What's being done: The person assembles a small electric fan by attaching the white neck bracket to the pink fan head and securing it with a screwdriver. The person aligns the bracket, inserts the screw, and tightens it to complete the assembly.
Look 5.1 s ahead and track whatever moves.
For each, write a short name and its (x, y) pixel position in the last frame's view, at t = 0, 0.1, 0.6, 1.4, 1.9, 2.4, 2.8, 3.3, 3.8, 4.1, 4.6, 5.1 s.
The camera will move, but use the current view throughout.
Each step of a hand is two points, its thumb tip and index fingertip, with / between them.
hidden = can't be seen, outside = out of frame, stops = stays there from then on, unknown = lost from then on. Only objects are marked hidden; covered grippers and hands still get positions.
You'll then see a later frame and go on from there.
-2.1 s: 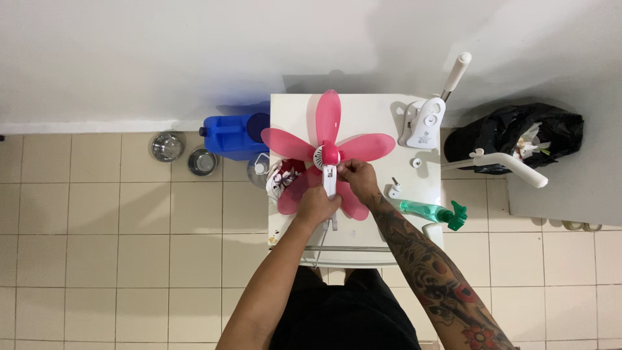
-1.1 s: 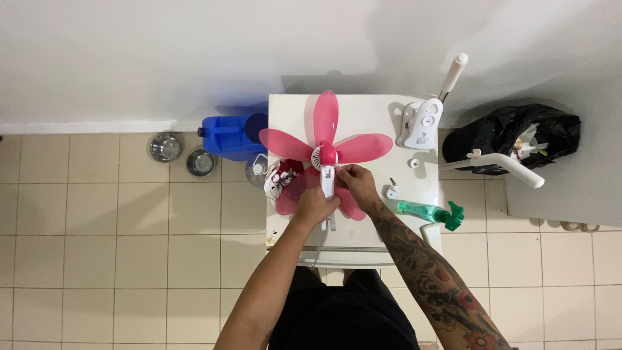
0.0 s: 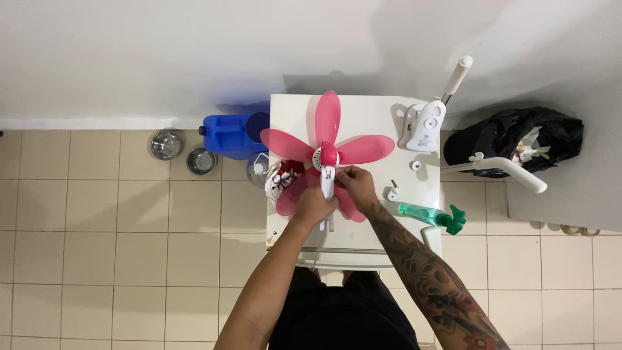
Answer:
left hand: (335, 197)/(327, 195) (336, 197)/(328, 196) (337, 201)/(325, 194) (307, 192)/(314, 190) (318, 171)/(320, 173) (320, 172)/(322, 172) (320, 170)/(323, 171) (320, 170)/(319, 171) (328, 176)/(322, 173) (337, 185)/(325, 172) (333, 180)/(322, 174) (333, 181)/(321, 175)
right hand: (338, 170)/(335, 173) (336, 175)/(335, 176) (325, 182)/(335, 176) (323, 183)/(337, 177) (322, 183)/(337, 177) (321, 183)/(336, 176) (322, 184)/(336, 177) (321, 184)/(336, 175) (325, 183)/(336, 176) (336, 189)/(334, 177) (358, 199)/(358, 182) (377, 216)/(383, 202)

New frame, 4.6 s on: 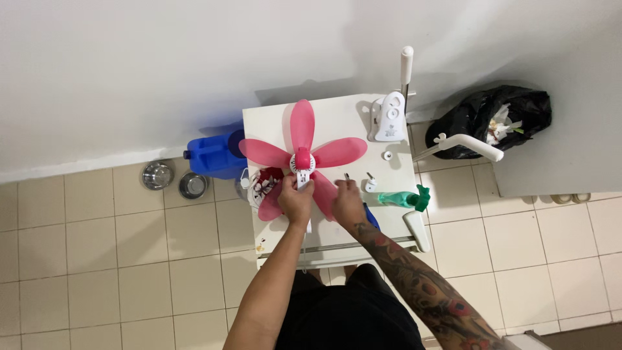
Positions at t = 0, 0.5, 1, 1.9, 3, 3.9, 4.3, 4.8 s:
blue-handled screwdriver: (366, 208) (359, 199) (343, 196) (347, 188) (345, 176) stops
right hand: (339, 197)/(337, 181) (363, 212)/(367, 197) (349, 207)/(343, 193) (354, 196)/(343, 184) (365, 170)/(369, 159) stops

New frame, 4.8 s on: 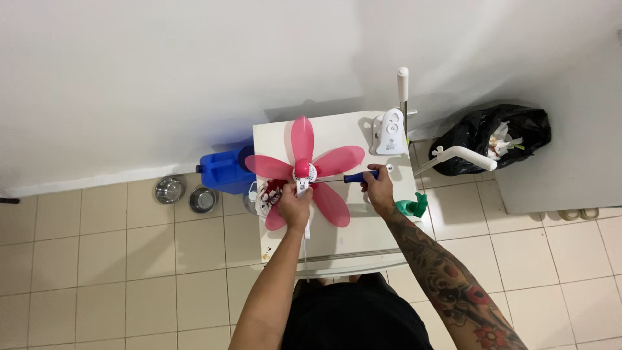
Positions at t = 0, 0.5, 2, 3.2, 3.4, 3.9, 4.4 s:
right hand: (365, 170)/(367, 165) (361, 178)/(363, 173) (361, 185)/(363, 177) (361, 185)/(363, 177) (361, 186)/(363, 177) (360, 186)/(363, 177) (358, 177)/(360, 174)

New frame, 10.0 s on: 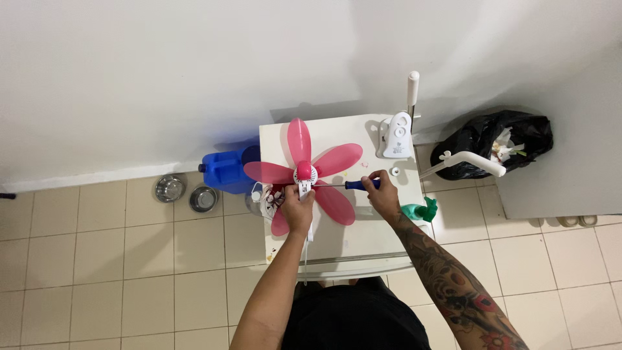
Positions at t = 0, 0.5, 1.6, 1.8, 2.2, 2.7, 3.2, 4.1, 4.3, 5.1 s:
right hand: (365, 182)/(372, 183) (366, 180)/(372, 184) (363, 180)/(364, 176) (363, 182)/(369, 176) (363, 181)/(368, 176) (364, 182)/(372, 178) (364, 180)/(372, 178) (362, 183)/(368, 176) (365, 177)/(370, 181) (360, 182)/(367, 170)

